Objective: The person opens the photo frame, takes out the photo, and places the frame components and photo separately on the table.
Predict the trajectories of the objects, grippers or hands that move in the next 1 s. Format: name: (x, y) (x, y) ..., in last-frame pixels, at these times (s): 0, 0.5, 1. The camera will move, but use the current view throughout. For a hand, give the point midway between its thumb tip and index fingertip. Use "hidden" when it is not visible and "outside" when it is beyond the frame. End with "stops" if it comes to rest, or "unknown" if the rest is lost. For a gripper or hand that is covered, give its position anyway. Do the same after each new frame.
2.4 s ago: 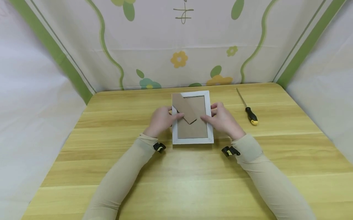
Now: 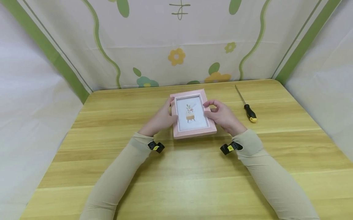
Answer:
pink photo frame with white back: (192, 114) (192, 121) (193, 121)
photo card of a potted plant: (191, 113) (191, 121) (192, 123)
clear cover sheet: (191, 113) (191, 121) (192, 123)
left hand: (176, 106) (180, 114) (182, 114)

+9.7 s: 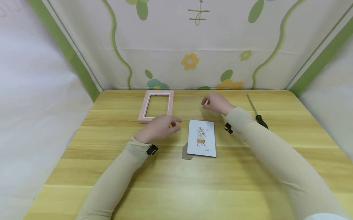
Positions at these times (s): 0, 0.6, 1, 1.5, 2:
right hand: (203, 106) (209, 123) (210, 128) (209, 129) (214, 128)

